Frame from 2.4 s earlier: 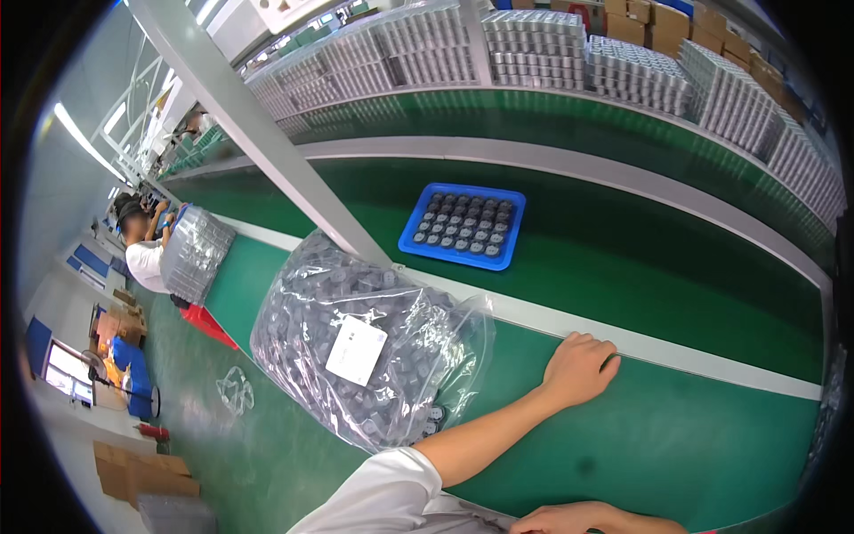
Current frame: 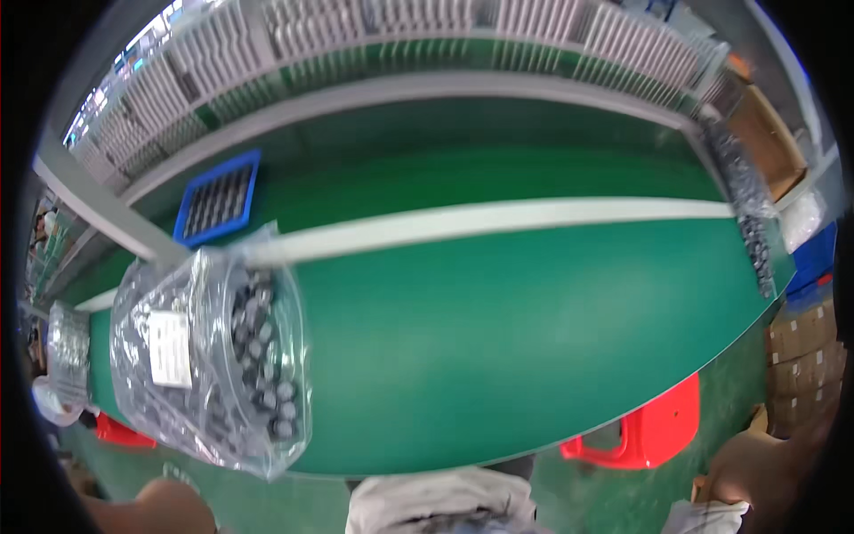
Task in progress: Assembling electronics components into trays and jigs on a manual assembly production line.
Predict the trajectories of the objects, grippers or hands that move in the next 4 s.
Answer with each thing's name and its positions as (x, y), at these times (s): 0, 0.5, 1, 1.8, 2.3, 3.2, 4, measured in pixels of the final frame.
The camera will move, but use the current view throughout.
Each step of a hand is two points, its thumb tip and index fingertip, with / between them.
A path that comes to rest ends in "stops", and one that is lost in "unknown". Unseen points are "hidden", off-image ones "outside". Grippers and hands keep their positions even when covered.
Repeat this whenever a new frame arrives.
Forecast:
handful of gray components: hidden hidden hidden (368, 283) (446, 289) (500, 326) (441, 323)
right hand: (776, 483)/(777, 475) (744, 428)/(742, 411) (451, 416)/(455, 400) (358, 298)/(349, 273) (457, 281)/(446, 267) (511, 290)/(470, 283) (456, 296)/(435, 286)

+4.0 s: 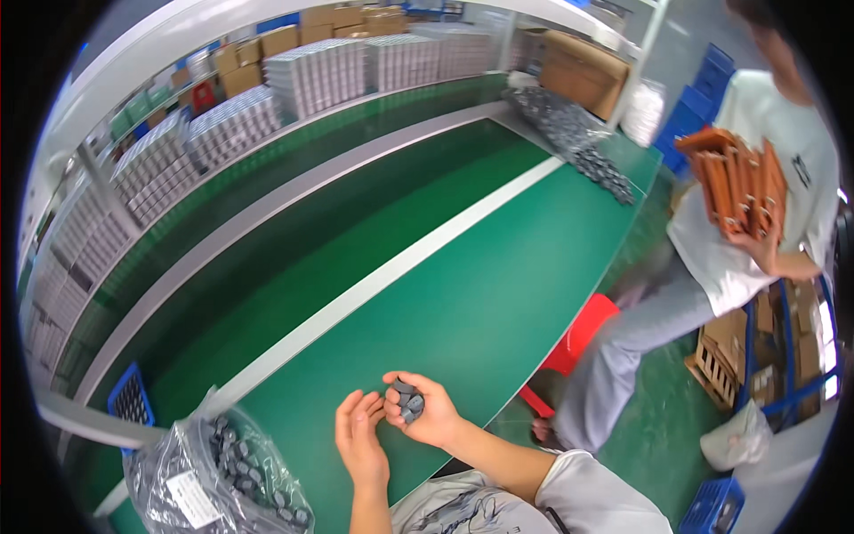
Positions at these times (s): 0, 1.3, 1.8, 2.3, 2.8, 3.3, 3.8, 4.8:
orange jig plate: hidden (597, 258) (589, 240) (580, 264) (561, 263) (560, 255) (559, 248) (383, 438)
handful of gray components: (408, 400) (556, 460) (573, 444) (617, 341) (597, 348) (601, 336) (604, 342) (613, 336)
left hand: (355, 408)/(360, 390) (540, 209)/(509, 216) (575, 229)/(542, 226) (554, 226)/(530, 230) (528, 224)/(516, 233) (523, 216)/(509, 226) (525, 202)/(511, 210) (328, 471)/(334, 486)
right hand: (406, 375)/(387, 377) (542, 448)/(525, 461) (560, 427)/(546, 436) (633, 319)/(621, 323) (616, 310)/(602, 318) (619, 299)/(602, 309) (618, 306)/(601, 315) (625, 304)/(612, 310)

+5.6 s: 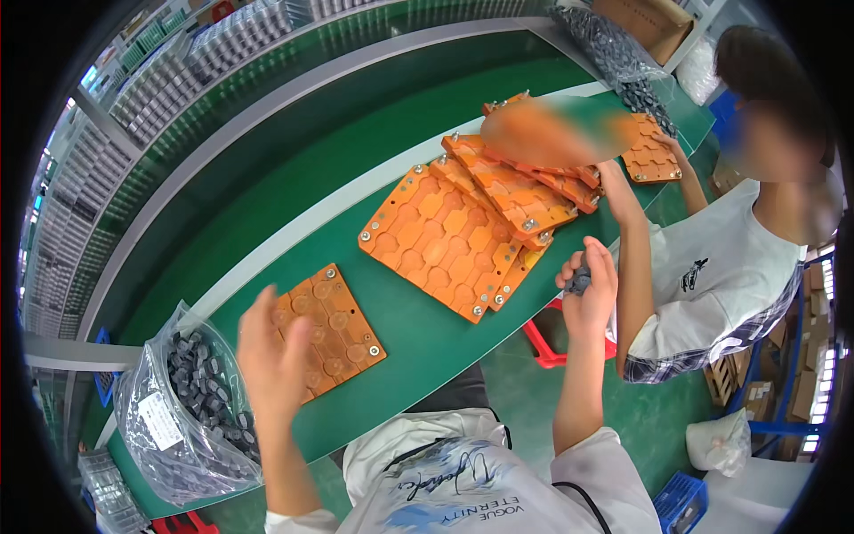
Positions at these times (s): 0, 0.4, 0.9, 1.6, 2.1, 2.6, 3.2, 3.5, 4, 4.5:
orange jig plate: (324, 331) (324, 331) (303, 344) (321, 360) stops
handful of gray components: (579, 279) (527, 331) (329, 319) (329, 332) (330, 341) (333, 333) (324, 332) (319, 331) (324, 304) (343, 331)
small gray component: hidden hidden (251, 334) (269, 354) (261, 341) (270, 346) (275, 344) (276, 346) hidden hidden
small gray component: hidden hidden hidden hidden (307, 347) (303, 339) (291, 329) (291, 340) (281, 342) (288, 334)
left hand: (295, 326)/(266, 300) (408, 334)/(373, 282) (270, 347)/(248, 325) (280, 363)/(262, 344) (275, 359)/(274, 334) (275, 356)/(272, 334) (277, 355)/(277, 333) (280, 357)/(278, 337) (296, 349)/(287, 322) (295, 344)/(293, 321)
right hand: (595, 251)/(587, 244) (523, 297)/(517, 292) (306, 335)/(303, 316) (318, 314)/(311, 304) (317, 350)/(303, 334) (322, 344)/(310, 322) (306, 335)/(304, 315) (309, 349)/(307, 325) (313, 322)/(308, 302) (331, 338)/(322, 323)

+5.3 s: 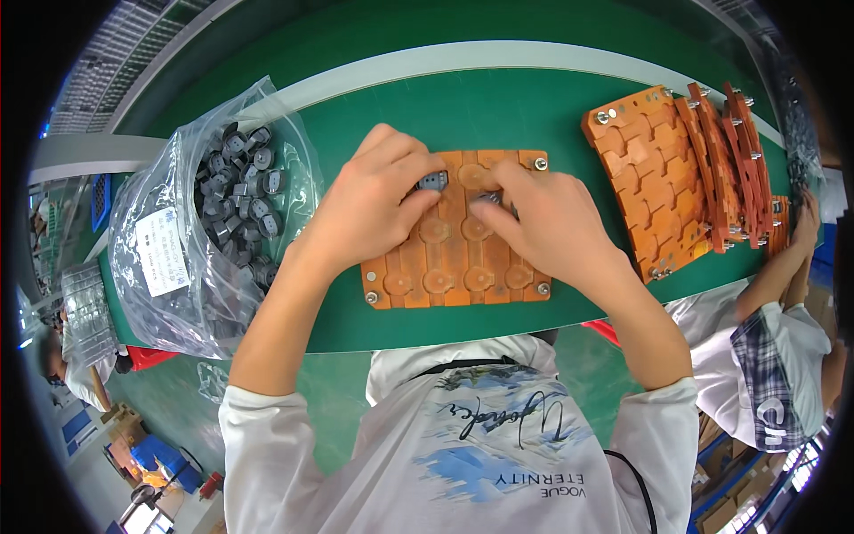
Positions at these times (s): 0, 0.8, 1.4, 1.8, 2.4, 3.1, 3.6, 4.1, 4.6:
handful of gray components: (502, 203) hidden hidden hidden hidden (525, 241) (558, 231) (575, 244) (574, 243)
small gray component: (486, 199) (471, 175) (478, 172) (480, 170) (492, 166) (467, 175) stops
left hand: (428, 196)/(439, 168) (424, 196)/(437, 157) (313, 184)/(288, 144) (308, 188)/(305, 176) (333, 213)/(303, 177) (311, 174)/(301, 170) (545, 238)/(562, 202) (493, 186)/(514, 157) (503, 179)/(516, 154)
right hand: (485, 204)/(499, 191) (487, 183)/(485, 164) (497, 185)/(494, 163) (497, 182)/(487, 154) (505, 173)/(496, 147) (543, 190)/(495, 184) (583, 200)/(550, 186) (561, 238)/(569, 222) (556, 251)/(574, 221)

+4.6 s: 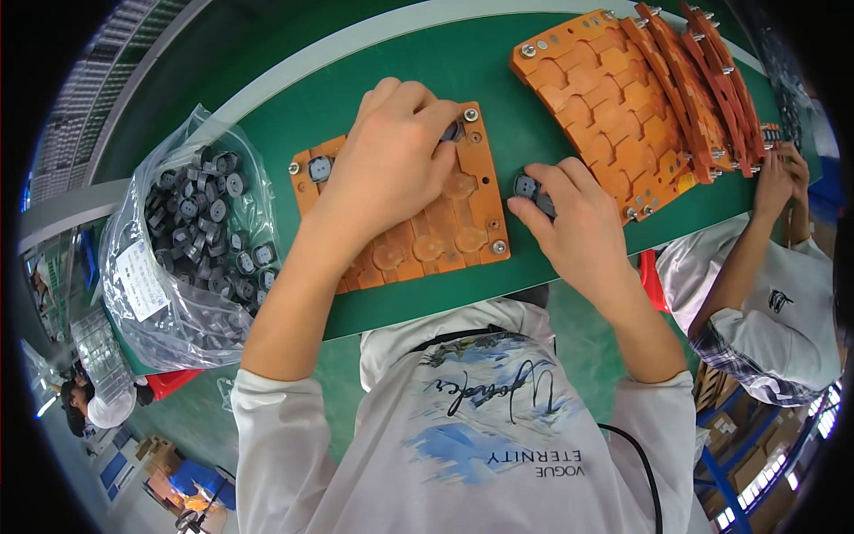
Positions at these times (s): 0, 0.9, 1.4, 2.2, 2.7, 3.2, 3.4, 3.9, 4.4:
handful of gray components: (536, 196) (544, 190) (549, 185) (561, 209) (514, 196) (562, 204) (536, 188) (482, 221) (536, 147)
small gray component: (524, 186) (469, 178) (467, 184) (469, 185) (461, 187) stops
small gray component: hidden hidden hidden (515, 207) (417, 187) hidden hidden hidden (419, 193)
left hand: (443, 142)/(451, 114) (446, 140)/(462, 107) (449, 199)/(465, 155) (454, 203)/(469, 169) (423, 212)/(426, 169) (443, 213)/(432, 198) (444, 205)/(436, 192) (438, 225)/(445, 184) (336, 217)/(335, 195)
right hand: (518, 207)/(534, 173) (487, 195)/(468, 165) (524, 168)/(507, 148) (519, 200)/(522, 190) (481, 151)/(469, 146) (573, 209)/(543, 184) (540, 196)/(519, 167) (445, 224)/(452, 206) (520, 167)/(500, 138)

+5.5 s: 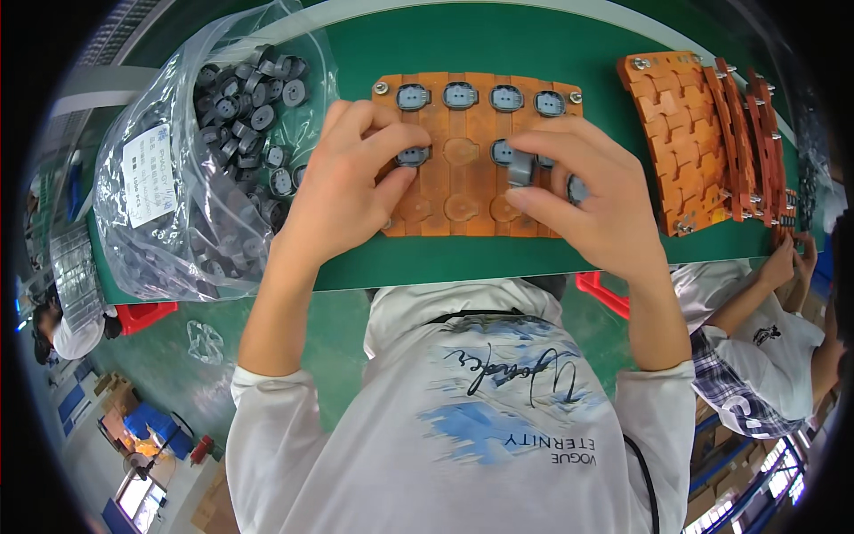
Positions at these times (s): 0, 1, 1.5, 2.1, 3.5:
small gray component: (522, 170) (465, 150) (468, 147) (466, 149) hidden
small gray component: hidden (278, 184) (308, 174) (419, 212) hidden
left hand: (401, 172)/(419, 142) (400, 169)/(409, 129) (307, 191)/(308, 155) (421, 221)/(420, 185) (417, 226)/(418, 205)
right hand: (527, 191)/(516, 145) (479, 167)/(472, 135) (481, 163)/(468, 132) (479, 165)/(468, 132) (476, 159)/(479, 151)

